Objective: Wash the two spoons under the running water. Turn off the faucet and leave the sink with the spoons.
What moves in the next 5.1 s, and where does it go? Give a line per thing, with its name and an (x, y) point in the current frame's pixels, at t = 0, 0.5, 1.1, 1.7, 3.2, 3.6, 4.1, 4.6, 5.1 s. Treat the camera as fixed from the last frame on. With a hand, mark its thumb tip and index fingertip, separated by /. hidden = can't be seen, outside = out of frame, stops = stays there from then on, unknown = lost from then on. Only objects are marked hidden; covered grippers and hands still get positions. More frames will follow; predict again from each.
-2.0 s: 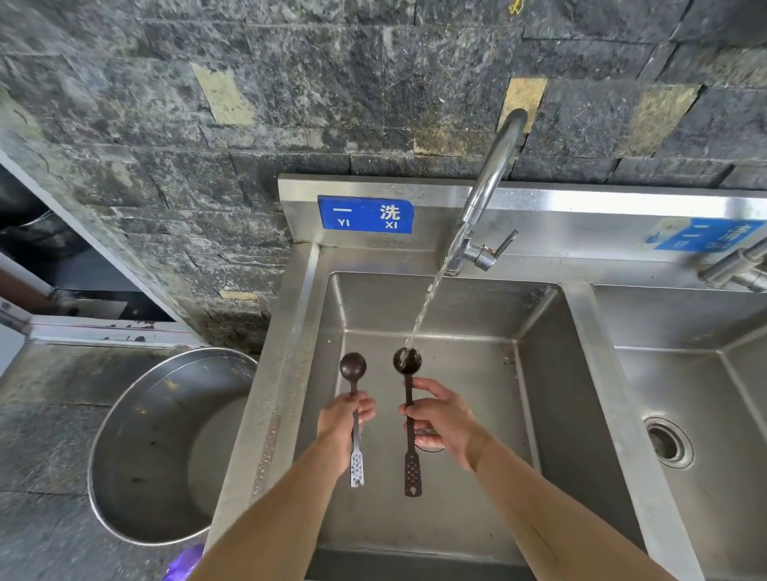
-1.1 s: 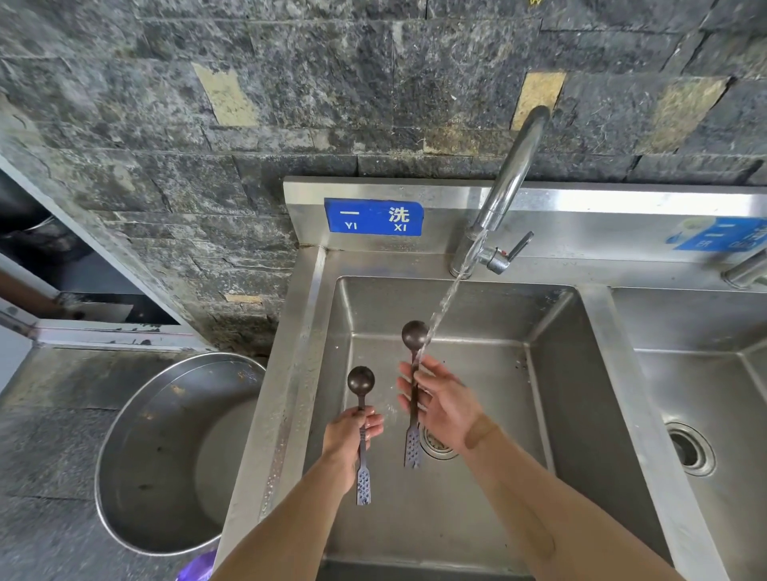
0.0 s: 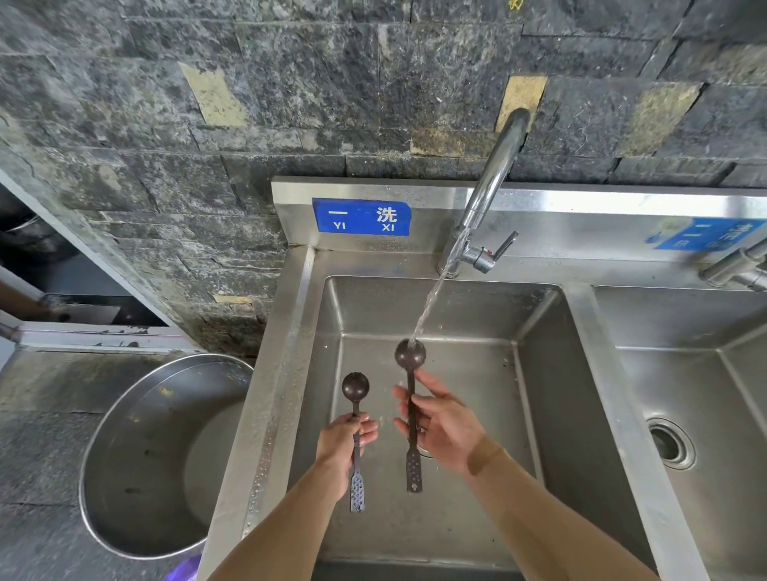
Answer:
dark brown long-handled spoon: (356, 441) (358, 441) (355, 434) (374, 435) (450, 407) (446, 405) (449, 406) (453, 410) (474, 404)
dark brown long-handled spoon: (412, 416) (410, 414) (412, 327) (441, 374) (459, 403) (456, 402) (458, 402) (463, 405) (483, 400)
left hand: (357, 427)/(370, 422) (357, 426)/(371, 422) (358, 417)/(370, 413) (382, 421)/(390, 418) (460, 398)/(466, 397) (457, 396)/(464, 394) (459, 396)/(464, 395) (463, 399)/(469, 398) (487, 391)/(485, 386)
right hand: (410, 403)/(405, 374) (405, 392)/(411, 370) (414, 313)/(414, 288) (439, 356)/(445, 333) (494, 242)/(499, 250) (504, 240)/(502, 251) (499, 236)/(497, 248) (505, 226)/(499, 244) (499, 379)/(487, 381)

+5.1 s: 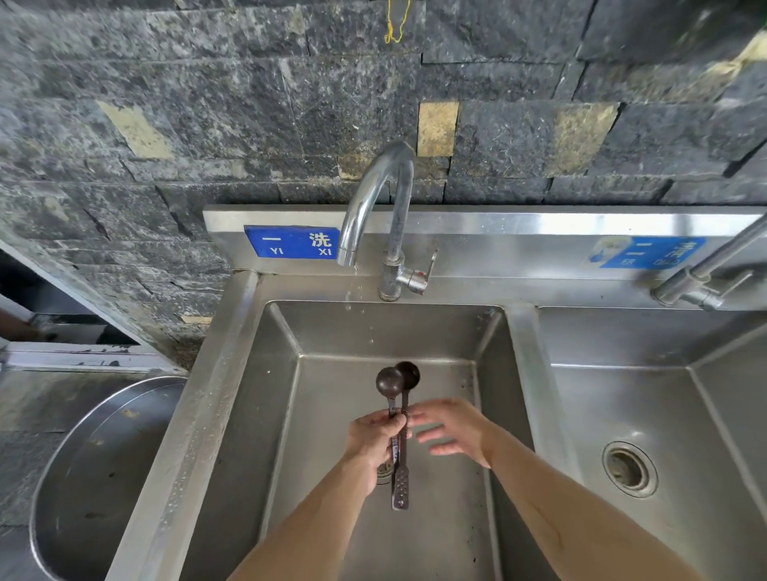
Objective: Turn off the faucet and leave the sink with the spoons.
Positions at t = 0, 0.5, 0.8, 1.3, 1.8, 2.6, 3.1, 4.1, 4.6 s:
dark brown long-handled spoon: (394, 436) (417, 467) (392, 471) (360, 491) outside hidden hidden hidden hidden
dark brown long-handled spoon: (404, 431) (447, 461) (462, 477) (450, 514) outside hidden hidden hidden hidden
left hand: (408, 422)/(408, 416) (434, 445)/(437, 445) (406, 448)/(410, 449) (383, 475)/(387, 477) outside unknown
right hand: (418, 410)/(409, 412) (442, 429)/(435, 432) (452, 447)/(436, 455) (442, 494)/(431, 482) outside unknown

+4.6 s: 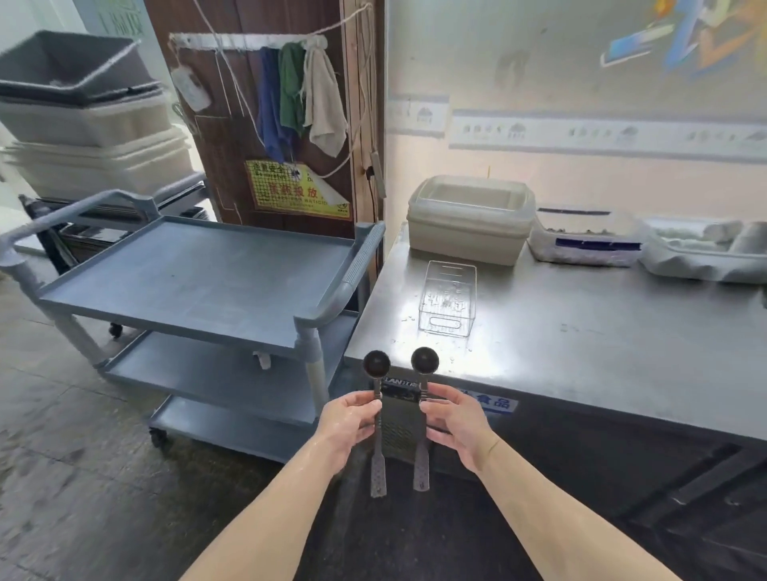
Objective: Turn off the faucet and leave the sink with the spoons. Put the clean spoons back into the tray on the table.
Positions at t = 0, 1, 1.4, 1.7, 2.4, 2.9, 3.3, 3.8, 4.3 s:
dark brown long-handled spoon: (378, 423) (405, 304) (424, 290) (439, 279) (441, 289) (440, 298) stops
dark brown long-handled spoon: (423, 419) (434, 310) (449, 292) (460, 281) (457, 293) (454, 303) stops
left hand: (382, 402)/(382, 394) (408, 291)/(409, 291) (426, 280)/(427, 279) (440, 269)/(440, 268) (439, 282)/(446, 284) (439, 291)/(445, 293) (439, 297)/(439, 299) (436, 294)/(436, 294) (433, 295)/(434, 295)
right hand: (423, 404)/(422, 387) (435, 300)/(439, 296) (450, 286)/(451, 281) (462, 278)/(462, 271) (460, 286)/(458, 283) (456, 295)/(456, 294) (458, 303)/(457, 301) stops

